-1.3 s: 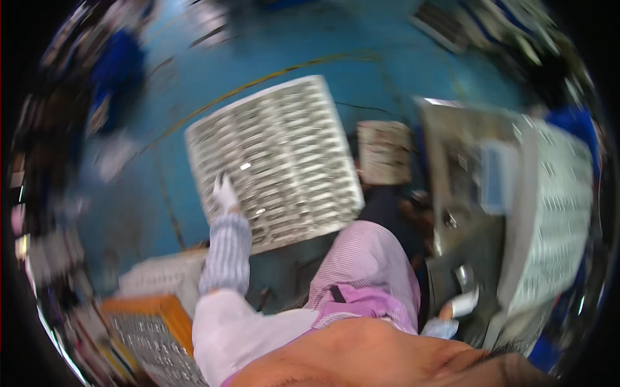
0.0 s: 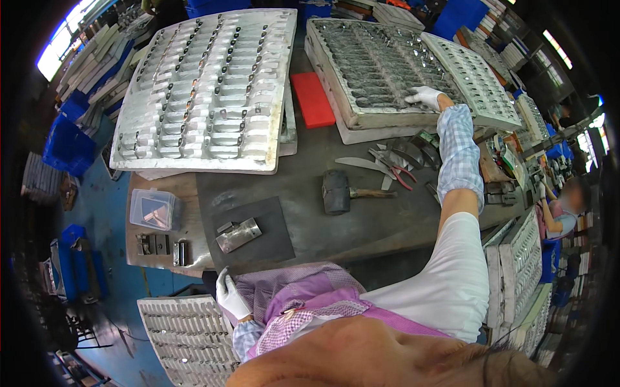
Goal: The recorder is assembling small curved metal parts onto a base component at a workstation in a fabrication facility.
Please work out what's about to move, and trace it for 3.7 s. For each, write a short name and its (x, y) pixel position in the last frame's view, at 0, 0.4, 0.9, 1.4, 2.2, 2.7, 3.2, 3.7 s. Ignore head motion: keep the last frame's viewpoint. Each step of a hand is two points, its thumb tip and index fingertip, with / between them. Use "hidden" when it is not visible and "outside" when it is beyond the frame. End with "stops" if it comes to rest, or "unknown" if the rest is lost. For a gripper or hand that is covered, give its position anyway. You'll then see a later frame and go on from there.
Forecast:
bunch of curved metal strips: (418, 98) (428, 97) (357, 120) (292, 197) (252, 252) (236, 256) (241, 228) (258, 255)
shiny curved metal band: hidden hidden hidden hidden (252, 184) (246, 198) stops
dark curved metal band: hidden hidden hidden hidden (298, 172) (285, 184) stops
left hand: (226, 276)/(226, 270) (227, 272)/(226, 266) (298, 203)/(304, 197) (286, 192)/(286, 187) (252, 255)/(254, 251) (223, 259)/(234, 255) (237, 238)/(231, 245) (236, 254)/(248, 253)
right hand: (408, 100)/(409, 91) (425, 87)/(425, 91) (371, 121)/(364, 115) (364, 93)/(368, 88) (273, 194)/(262, 194) (254, 242)/(249, 236) (263, 225)/(260, 218) (282, 236)/(271, 236)

